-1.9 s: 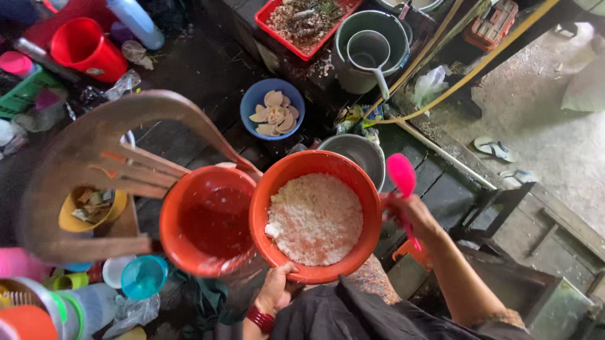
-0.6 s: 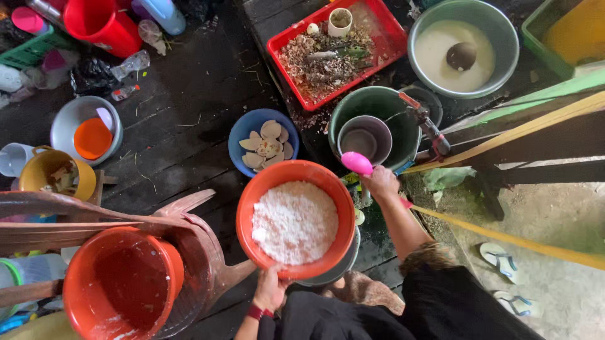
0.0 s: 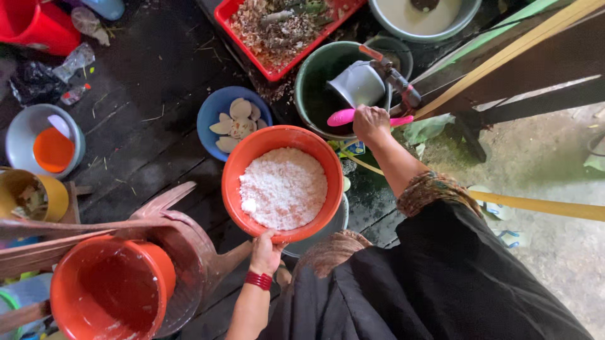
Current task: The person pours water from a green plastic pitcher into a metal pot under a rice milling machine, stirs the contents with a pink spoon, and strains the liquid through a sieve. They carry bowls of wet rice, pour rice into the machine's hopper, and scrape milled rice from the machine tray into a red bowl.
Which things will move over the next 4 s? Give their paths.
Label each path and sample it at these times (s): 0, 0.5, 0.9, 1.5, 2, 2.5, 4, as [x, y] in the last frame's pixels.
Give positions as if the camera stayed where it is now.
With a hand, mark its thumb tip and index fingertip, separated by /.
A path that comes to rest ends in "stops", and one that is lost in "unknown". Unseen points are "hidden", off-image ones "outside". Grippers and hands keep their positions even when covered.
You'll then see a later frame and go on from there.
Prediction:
red plastic bowl: [282, 183] [278, 176] [266, 165] [275, 185] [269, 199] [213, 304] outside
pink plastic spoon: [364, 117] [368, 110] [350, 162] [343, 179] [362, 107] [225, 233] outside
grey water dipper: [358, 85] [331, 99] [295, 142] [266, 168] [312, 89] [273, 134] hidden
mass of white wet grains: [284, 188] [277, 182] [264, 175] [266, 198] [267, 201] [216, 308] outside
left hand: [277, 223]/[278, 222] [275, 213]/[275, 212] [274, 200]/[271, 196] [280, 221]/[277, 216] [269, 250]/[269, 247] outside outside
right hand: [357, 115]/[358, 116] [347, 123]/[348, 122] [340, 162]/[342, 156] [329, 180]/[323, 167] [343, 110]/[353, 98] [225, 247]/[231, 244] outside

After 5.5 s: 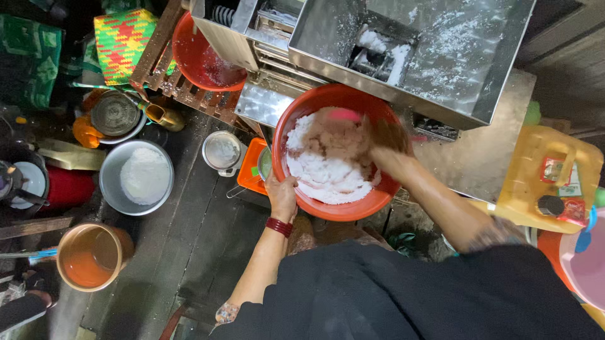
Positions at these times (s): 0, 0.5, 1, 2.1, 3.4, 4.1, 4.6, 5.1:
red plastic bowl: [340, 153] [340, 152] [343, 155] [319, 171] outside outside outside outside
pink plastic spoon: [364, 123] [353, 142] hidden [383, 166] [492, 141] [501, 19] outside outside
mass of white wet grains: [331, 157] [332, 158] [330, 158] [317, 174] [480, 47] [436, 41] [435, 30] [445, 39]
left hand: [294, 180]/[289, 159] [295, 179]/[290, 161] [296, 180]/[292, 167] [273, 194]/[266, 177] [397, 36]/outside outside outside outside
right hand: [363, 135]/[362, 123] [360, 156]/[358, 152] [351, 177]/[354, 183] [380, 187]/[375, 183] [495, 183]/[486, 166] [450, 20]/outside outside outside

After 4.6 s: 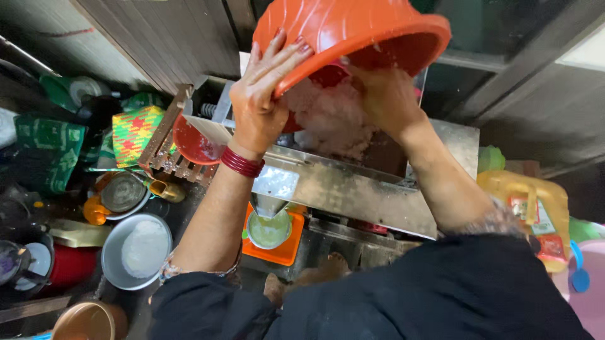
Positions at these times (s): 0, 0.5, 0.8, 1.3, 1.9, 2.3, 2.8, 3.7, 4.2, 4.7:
red plastic bowl: [348, 42] [362, 41] [349, 44] [314, 56] [318, 60] [316, 66] [266, 65] [165, 232] [148, 250] [154, 269]
pink plastic spoon: [364, 68] [374, 54] [351, 77] [368, 52] [387, 43] [408, 48] [363, 107] [364, 90] [370, 96] [380, 107]
mass of white wet grains: [331, 115] [335, 121] [332, 124] [335, 129] [335, 129] [335, 129] [325, 132] [331, 115] [323, 116] [326, 111]
left hand: [280, 79]/[307, 43] [272, 68]/[292, 27] [277, 75]/[297, 37] [257, 54]/[267, 18] [265, 60]/[283, 16] [247, 64]/[267, 21] [209, 80]/[208, 50] [180, 282]/[179, 267] [166, 291]/[168, 277] [170, 308]/[172, 295]
right hand: [355, 85]/[340, 64] [375, 75]/[365, 56] [359, 98]/[347, 74] [377, 75]/[365, 53] [389, 63]/[390, 34] [405, 76]/[398, 59] [373, 109]/[361, 99] [361, 100]/[365, 98] [374, 108]/[366, 106] [375, 113]/[380, 111]

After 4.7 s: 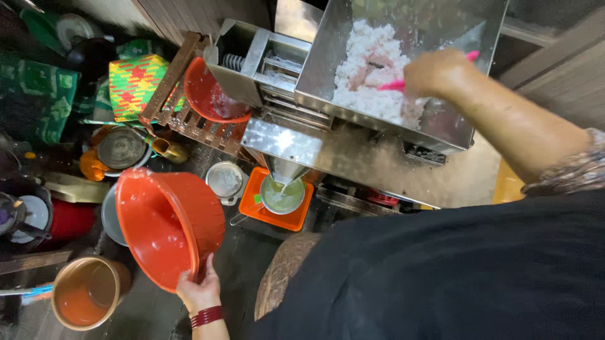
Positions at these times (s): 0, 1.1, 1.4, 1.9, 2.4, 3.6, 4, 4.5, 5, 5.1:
red plastic bowl: [170, 229] [184, 208] [184, 212] [184, 215] [189, 213] [206, 211] [204, 215] [202, 216] [197, 218] [195, 227]
pink plastic spoon: [421, 76] [405, 88] [398, 80] [401, 87] [395, 49] [399, 79] [393, 67] [381, 62] [434, 32] [429, 58]
mass of white wet grains: [373, 76] [371, 73] [370, 74] [375, 74] [377, 84] [368, 84] [372, 80] [383, 91] [383, 85] [382, 84]
left hand: [188, 266]/[188, 254] [199, 247]/[195, 238] [197, 253]/[192, 245] [198, 253]/[195, 245] [201, 249]/[197, 242] [213, 247]/[210, 239] [212, 250]/[209, 242] [210, 248]/[206, 240] [205, 256]/[200, 248] [202, 259]/[199, 251]
right hand: [416, 83]/[419, 80] [406, 96]/[412, 98] [396, 86]/[402, 90] [401, 99]/[403, 97] [390, 55]/[392, 56] [395, 86]/[400, 86] [393, 79]/[398, 80] [396, 74]/[379, 74] [423, 63]/[427, 60] [419, 77]/[423, 73]

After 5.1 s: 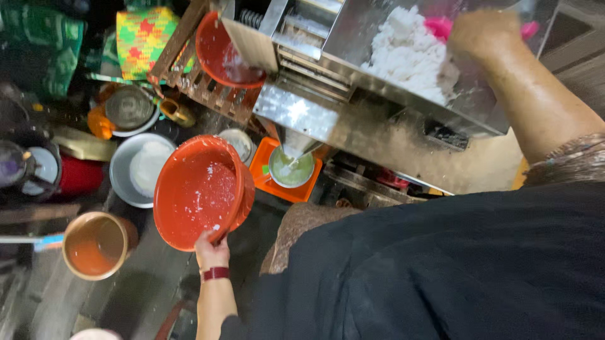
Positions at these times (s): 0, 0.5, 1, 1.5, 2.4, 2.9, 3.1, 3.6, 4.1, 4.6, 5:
red plastic bowl: [203, 193] [206, 190] [220, 182] [213, 190] [218, 193] [228, 171] [231, 178] [226, 178] [228, 183] [224, 187] [228, 188]
pink plastic spoon: [468, 30] [468, 56] [439, 46] [438, 61] [525, 92] [474, 26] [515, 23] [450, 48] [426, 51] [433, 48] [462, 21]
mass of white wet grains: [411, 57] [406, 50] [405, 51] [406, 48] [411, 68] [404, 55] [405, 58] [399, 56] [396, 53] [399, 51] [403, 59]
left hand: [210, 224]/[207, 217] [213, 220]/[211, 215] [223, 212]/[221, 206] [218, 219]/[218, 212] [221, 219]/[220, 215] [229, 205]/[225, 199] [232, 211]/[228, 205] [228, 208]/[226, 205] [228, 214]/[225, 209] [225, 217]/[223, 213] [227, 220]/[224, 216]
right hand: [453, 52]/[458, 47] [466, 69]/[470, 69] [438, 51]/[441, 51] [431, 70]/[434, 69] [520, 106]/[530, 102] [473, 40]/[478, 43] [502, 33]/[508, 34] [445, 64]/[447, 69] [422, 59]/[426, 63] [425, 71]/[427, 64] [456, 35]/[457, 37]

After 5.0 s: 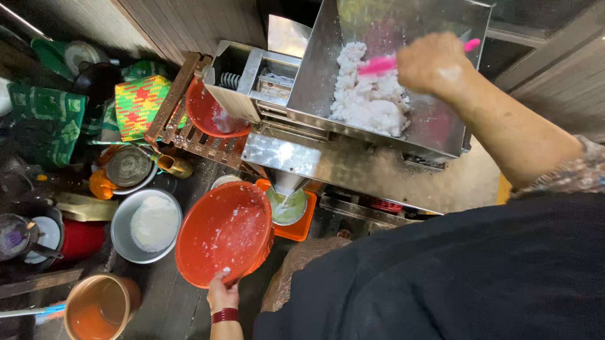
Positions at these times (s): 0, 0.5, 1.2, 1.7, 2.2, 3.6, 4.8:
red plastic bowl: [224, 234] [227, 232] [231, 223] [221, 244] [224, 231] [224, 231] [212, 250]
pink plastic spoon: [411, 59] [407, 63] [370, 77] [406, 88] [400, 91] [401, 67] hidden
mass of white wet grains: [369, 94] [368, 104] [367, 111] [367, 102] [360, 98] [369, 103] hidden
left hand: [226, 266]/[222, 263] [228, 262]/[224, 257] [232, 253]/[228, 248] [223, 271]/[221, 267] [225, 261]/[223, 257] [225, 264]/[221, 259] [212, 281]/[210, 277]
right hand: [409, 70]/[411, 71] [406, 73]/[410, 72] [374, 84]/[374, 85] [405, 96]/[411, 96] [381, 107]/[384, 106] [400, 74]/[402, 72] unknown

